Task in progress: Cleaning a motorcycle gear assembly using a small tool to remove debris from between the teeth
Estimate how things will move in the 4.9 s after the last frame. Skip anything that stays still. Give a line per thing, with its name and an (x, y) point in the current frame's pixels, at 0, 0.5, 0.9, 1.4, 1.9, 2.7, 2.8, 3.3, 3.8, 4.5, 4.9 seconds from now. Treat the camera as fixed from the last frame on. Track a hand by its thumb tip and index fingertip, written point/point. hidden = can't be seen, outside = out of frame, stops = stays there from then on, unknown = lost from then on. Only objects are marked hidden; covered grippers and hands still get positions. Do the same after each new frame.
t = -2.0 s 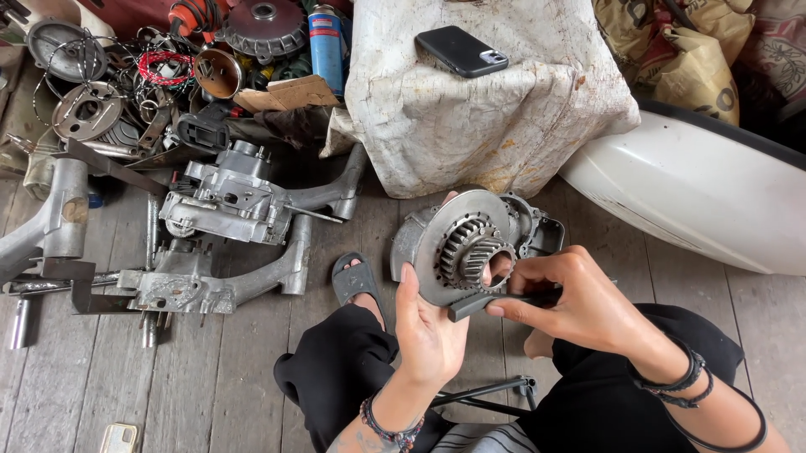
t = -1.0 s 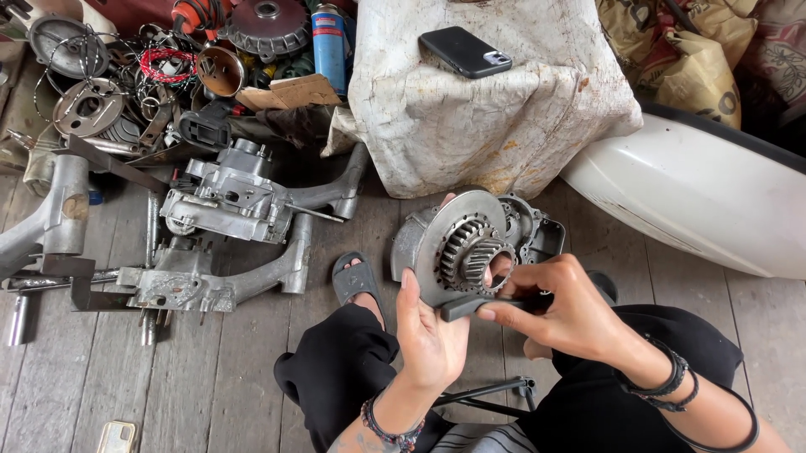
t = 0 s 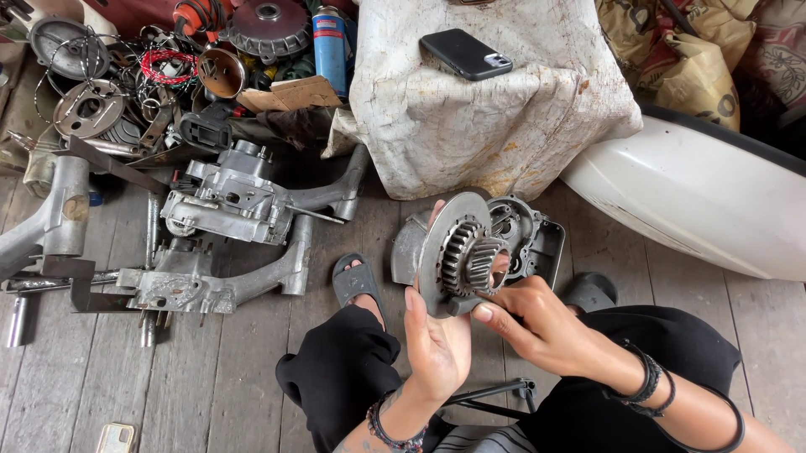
metal gear assembly with disc: (463, 254) (477, 261) (467, 258) (477, 261) (486, 261) (457, 249) (458, 249) (465, 266) (469, 281) (506, 294) (514, 298)
small dark gray cleaning brush: (485, 302) (484, 310) (475, 305) (478, 311) (481, 312) (531, 300) (532, 300) (560, 259) (576, 234) (569, 246) (574, 256)
left hand: (407, 287)/(453, 237) (431, 306)/(457, 222) (427, 301)/(439, 214) (431, 303)/(454, 223) (437, 297)/(467, 218) (390, 259)/(440, 215) (392, 255)/(442, 217) (398, 261)/(460, 233) (422, 271)/(476, 256) (474, 314)/(511, 268) (484, 312)/(525, 269)
right hand: (479, 311)/(522, 327) (484, 315)/(538, 326) (477, 313)/(508, 334) (482, 318)/(520, 337) (482, 318)/(529, 337) (496, 297)/(544, 314) (499, 298)/(549, 316) (537, 266)/(552, 280) (549, 243)/(552, 235) (533, 283)/(547, 251) (535, 307)/(554, 270)

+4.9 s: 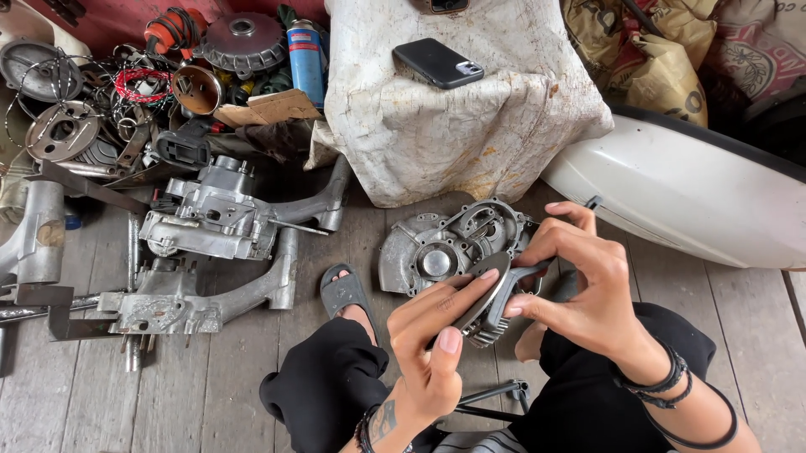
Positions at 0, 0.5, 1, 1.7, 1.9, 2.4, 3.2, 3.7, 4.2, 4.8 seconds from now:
metal gear assembly with disc: (482, 308) (485, 304) (483, 301) (482, 294) (483, 289) (486, 291) (468, 297) (444, 285) (414, 270) (428, 269)
small dark gray cleaning brush: (542, 262) (553, 258) (560, 262) (572, 263) (563, 268) (569, 270) (582, 247) (575, 252) (541, 280) (530, 261)
left hand: (451, 325)/(493, 278) (438, 324)/(501, 267) (438, 328)/(503, 266) (447, 326)/(501, 262) (455, 325)/(504, 260) (456, 327)/(508, 260) (451, 298)/(478, 257) (392, 292)/(413, 317) (341, 269)/(391, 250) (358, 268)/(417, 257)
right hand: (506, 315)/(524, 276) (502, 308)/(528, 269) (493, 317)/(529, 278) (492, 308)/(528, 279) (481, 329)/(518, 295) (486, 325)/(521, 292) (513, 275)/(555, 251) (509, 272)/(549, 253) (470, 311)/(515, 284) (457, 321)/(509, 285)

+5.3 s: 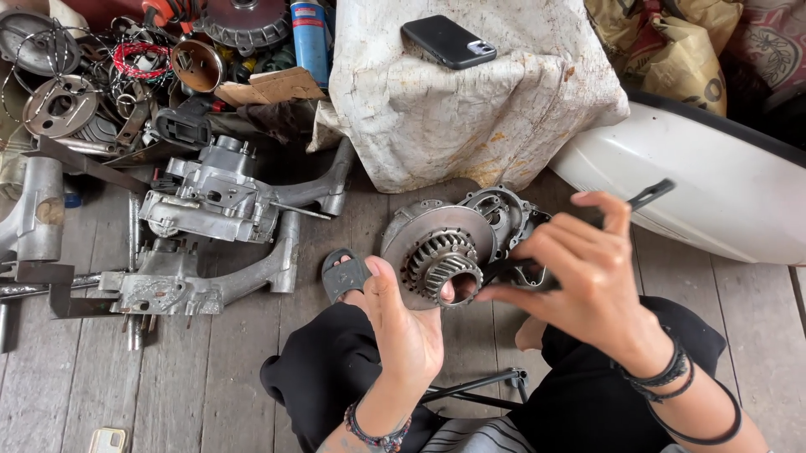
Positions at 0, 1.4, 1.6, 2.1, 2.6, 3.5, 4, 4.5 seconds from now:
metal gear assembly with disc: (440, 258) (436, 259) (433, 259) (431, 262) (432, 261) (437, 271) (445, 274) (456, 271)
small dark gray cleaning brush: (560, 248) (549, 249) (551, 249) (547, 252) (549, 251) (569, 243) (590, 224) (588, 224)
left hand: (371, 259)/(427, 256) (367, 272)/(415, 256) (361, 274)/(410, 256) (356, 278)/(374, 255) (353, 278)/(345, 243) (361, 273)/(411, 263) (372, 276)/(413, 275) (389, 276)/(410, 288)
right hand: (471, 293)/(525, 267) (460, 298)/(511, 277) (456, 297)/(510, 278) (456, 309)/(509, 286) (452, 304)/(509, 285) (483, 297)/(533, 267) (520, 265)/(557, 235) (524, 256)/(553, 233)

